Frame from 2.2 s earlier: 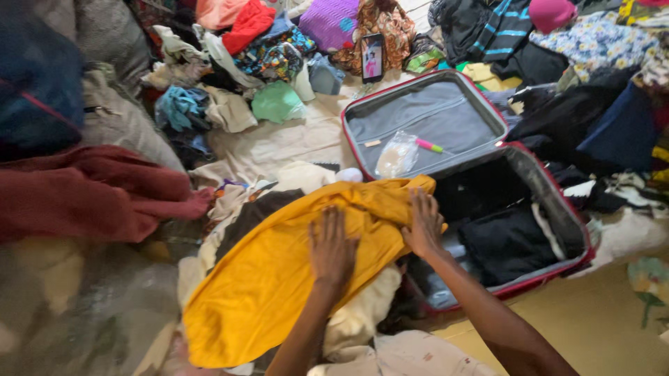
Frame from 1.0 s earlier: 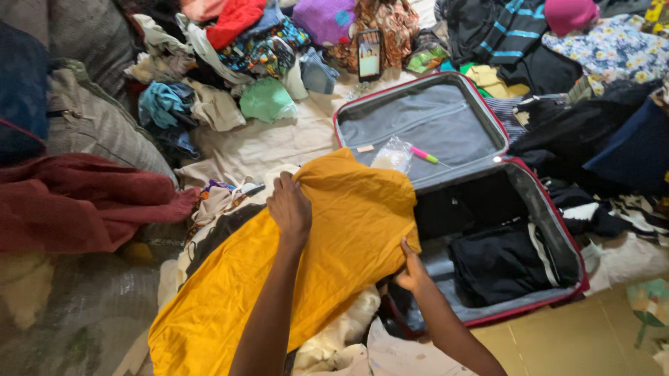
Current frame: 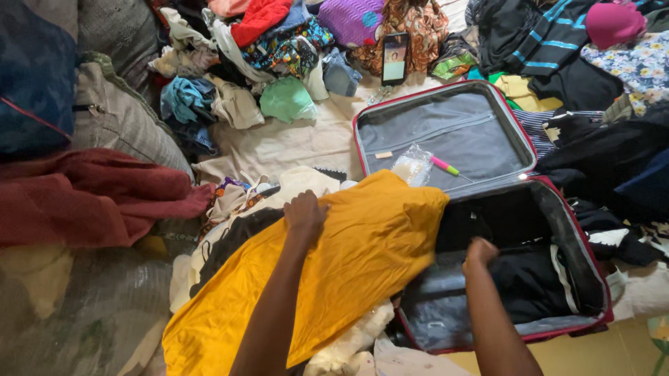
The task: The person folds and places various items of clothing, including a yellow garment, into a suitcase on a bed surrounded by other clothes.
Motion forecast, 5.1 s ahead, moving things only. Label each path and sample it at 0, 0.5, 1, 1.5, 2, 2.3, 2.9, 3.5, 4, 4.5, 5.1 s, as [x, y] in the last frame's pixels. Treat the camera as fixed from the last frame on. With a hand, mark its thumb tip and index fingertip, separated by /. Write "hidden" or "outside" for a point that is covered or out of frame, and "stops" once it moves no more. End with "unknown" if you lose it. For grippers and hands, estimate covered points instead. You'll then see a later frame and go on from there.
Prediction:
yellow garment: [319, 266] [319, 267] [298, 287] [306, 292] [315, 285] [318, 285] [321, 282] [316, 278] [318, 284] [322, 278] [305, 299]
left hand: [329, 206]/[312, 202] [325, 201]/[323, 195] [342, 269]/[350, 255] [249, 299]/[249, 278] [254, 315]/[246, 292] [298, 294]/[302, 268] [312, 275]/[305, 266] [306, 245]/[294, 250] [312, 275]/[298, 251] [317, 301]/[324, 289] [263, 333]/[234, 304]
right hand: [471, 235]/[473, 233] [346, 248]/[349, 226] [407, 207]/[399, 188] [431, 249]/[432, 234] [459, 219]/[465, 218] [445, 231]/[429, 237] [444, 229]/[465, 218] [385, 193]/[384, 189] [375, 199]/[382, 181] [401, 225]/[414, 207] [364, 230]/[378, 207]

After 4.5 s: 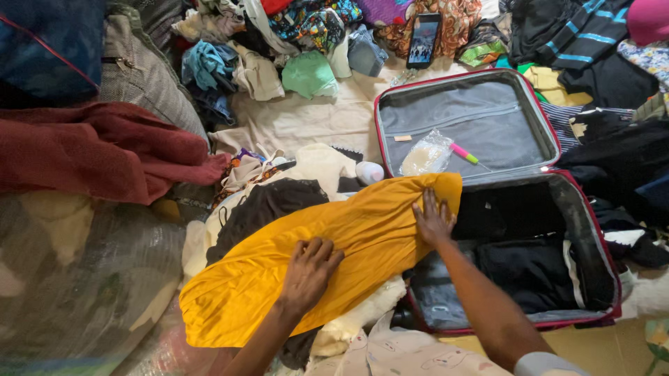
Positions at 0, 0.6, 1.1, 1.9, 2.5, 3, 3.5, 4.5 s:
yellow garment: [332, 249] [316, 265] [315, 276] [246, 335] [308, 312] [338, 277] [343, 280] [334, 285]
left hand: [330, 266]/[337, 255] [276, 290]/[251, 258] [197, 302]/[208, 304] [105, 350]/[122, 327] [251, 366]/[256, 321] [281, 299]/[249, 266] [274, 251]/[268, 239] [286, 287]/[250, 276]
right hand: [413, 209]/[428, 192] [378, 207]/[394, 186] [242, 323]/[234, 281] [215, 340]/[216, 298] [290, 285]/[276, 264] [412, 245]/[393, 235] [367, 264]/[379, 245] [348, 288]/[362, 257]

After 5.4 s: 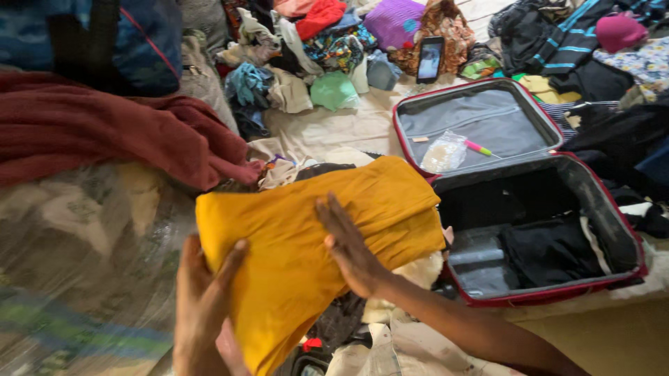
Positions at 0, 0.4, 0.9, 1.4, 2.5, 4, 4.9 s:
yellow garment: [314, 245] [360, 227] [362, 217] [366, 228] [452, 195] [358, 270] [344, 248]
left hand: [243, 244]/[230, 235] [321, 234]/[306, 201] [364, 234]/[338, 195] [377, 242]/[361, 205] [484, 198]/[456, 147] [312, 213]/[315, 201] [363, 304]/[342, 239]
right hand: [329, 242]/[323, 204] [344, 230]/[316, 224] [386, 209]/[358, 211] [436, 197]/[424, 196] [486, 177]/[455, 170] [421, 228]/[420, 225] [387, 219]/[408, 204]

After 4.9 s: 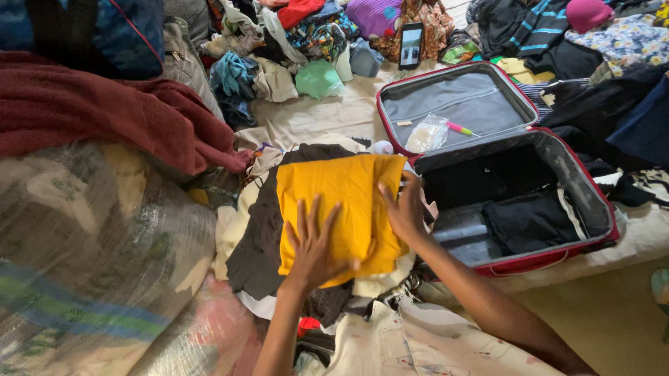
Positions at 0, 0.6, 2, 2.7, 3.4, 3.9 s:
yellow garment: [341, 214] [339, 212] [341, 216] [409, 199] [503, 148] [508, 174]
left hand: [361, 265]/[339, 202] [317, 260]/[346, 227] [332, 204]/[296, 199] [382, 194]/[375, 183] [494, 182]/[461, 162] [483, 157]/[465, 141]
right hand: [381, 186]/[400, 172] [398, 241]/[396, 237] [375, 200]/[373, 196] [460, 204]/[452, 173] [539, 146]/[522, 135] [517, 170]/[499, 156]

